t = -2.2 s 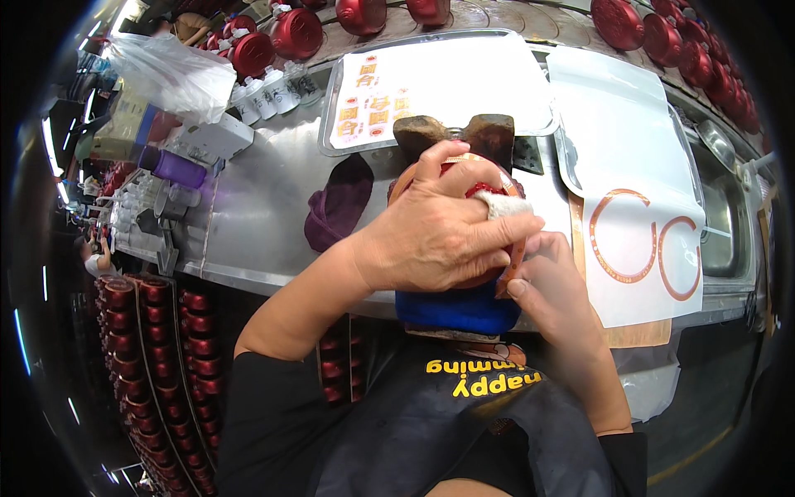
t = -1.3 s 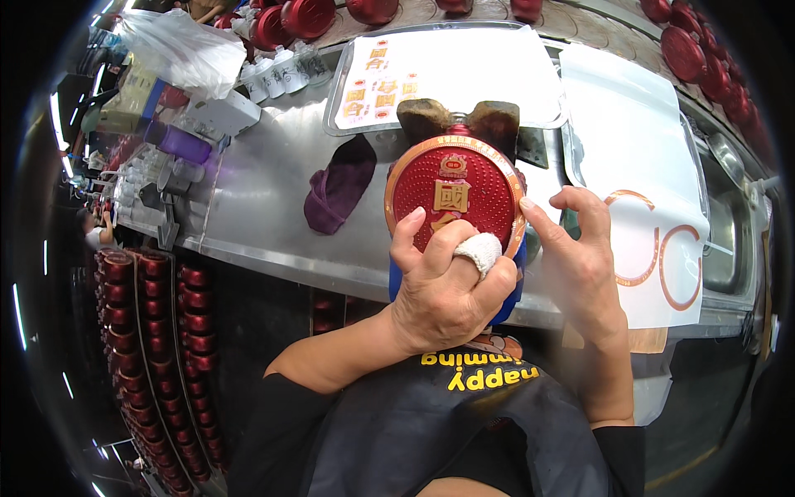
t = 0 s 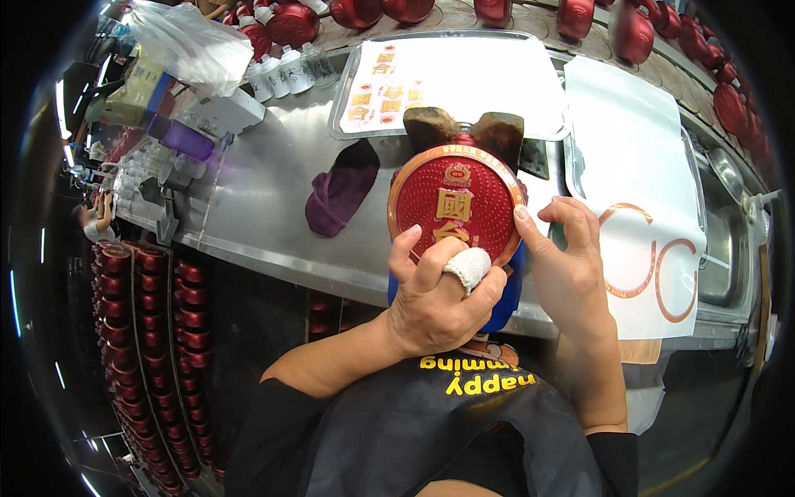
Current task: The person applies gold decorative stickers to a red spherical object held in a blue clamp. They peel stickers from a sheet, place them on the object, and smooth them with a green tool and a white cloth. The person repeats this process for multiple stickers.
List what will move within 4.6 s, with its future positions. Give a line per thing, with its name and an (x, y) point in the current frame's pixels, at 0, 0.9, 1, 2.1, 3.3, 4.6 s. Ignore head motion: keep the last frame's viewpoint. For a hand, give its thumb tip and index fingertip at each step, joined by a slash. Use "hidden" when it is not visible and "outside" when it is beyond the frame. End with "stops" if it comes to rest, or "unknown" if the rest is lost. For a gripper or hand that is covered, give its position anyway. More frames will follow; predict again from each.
gold ring-shaped sticker: (457, 150) (464, 144) (465, 144) (470, 142) stops
left hand: (490, 289)/(497, 274) (416, 270)/(423, 270) (414, 269)/(413, 267) (432, 301)/(429, 300) (419, 249)/(409, 254) (457, 277)/(392, 201)
right hand: (540, 249)/(518, 209) (521, 290)/(487, 263) (518, 291)/(485, 264) (520, 302)/(481, 265) (516, 300)/(480, 268) (516, 286)/(542, 234)

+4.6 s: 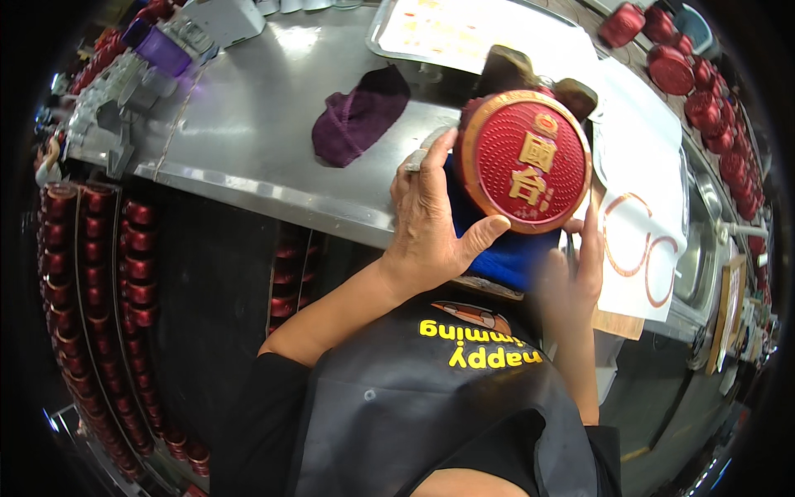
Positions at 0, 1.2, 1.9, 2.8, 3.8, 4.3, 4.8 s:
left hand: (509, 230)/(446, 134) (485, 227)/(443, 135) (482, 203)/(452, 154) (471, 195)/(457, 185) (514, 236)/(459, 125) (475, 219)/(443, 141) (479, 207)/(457, 177)
right hand: (548, 248)/(581, 204) (523, 230)/(572, 171) (533, 226)/(574, 171) (533, 228)/(571, 173) (538, 223)/(574, 167) (526, 228)/(578, 170) (529, 228)/(582, 168)

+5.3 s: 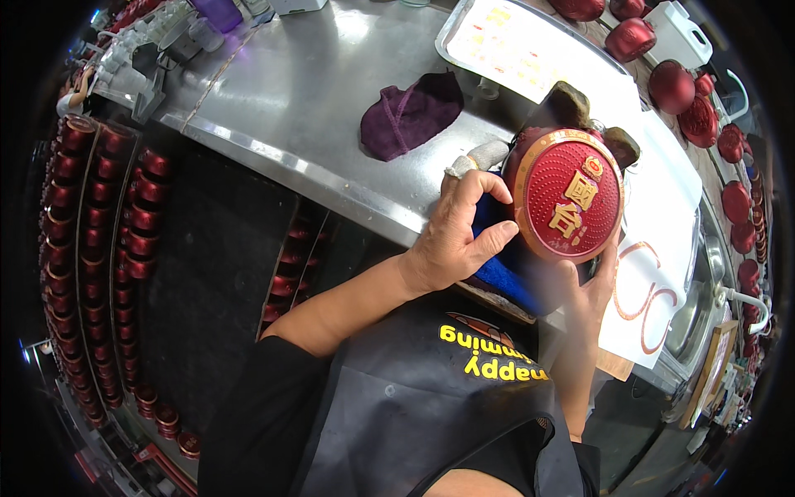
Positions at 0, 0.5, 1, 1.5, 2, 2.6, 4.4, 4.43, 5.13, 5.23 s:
green squeegee card: hidden hidden hidden hidden hidden hidden (616, 281) (621, 284) (605, 253) (607, 249)
left hand: (511, 225)/(504, 199) (512, 230)/(505, 205) (517, 221)/(507, 209) (535, 239)/(505, 155) (533, 236)/(508, 150) (535, 232)/(511, 149) (578, 298)/(613, 251) (563, 313)/(604, 266) (515, 290)/(515, 198) (520, 273)/(510, 175)
right hand: (554, 257)/(610, 211) (558, 257)/(607, 211) (560, 256)/(605, 210) (555, 257)/(609, 211) (554, 256)/(611, 212) (563, 254)/(605, 213) (602, 279)/(626, 250) (614, 282)/(633, 257) (605, 238)/(613, 234) (610, 236)/(615, 231)

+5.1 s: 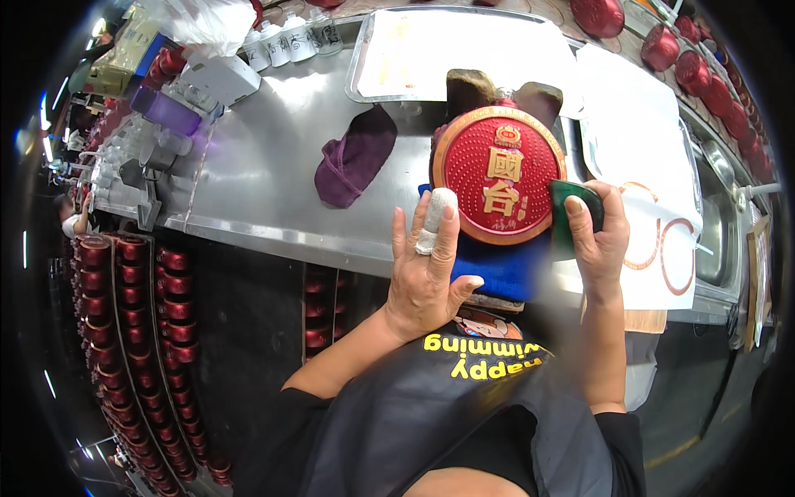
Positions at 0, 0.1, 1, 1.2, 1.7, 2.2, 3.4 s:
left hand: (486, 284)/(451, 201) (481, 268)/(436, 182) (462, 221)/(428, 145) (464, 219)/(428, 144) (491, 286)/(465, 210) (493, 281)/(440, 195) (459, 209)/(426, 155)

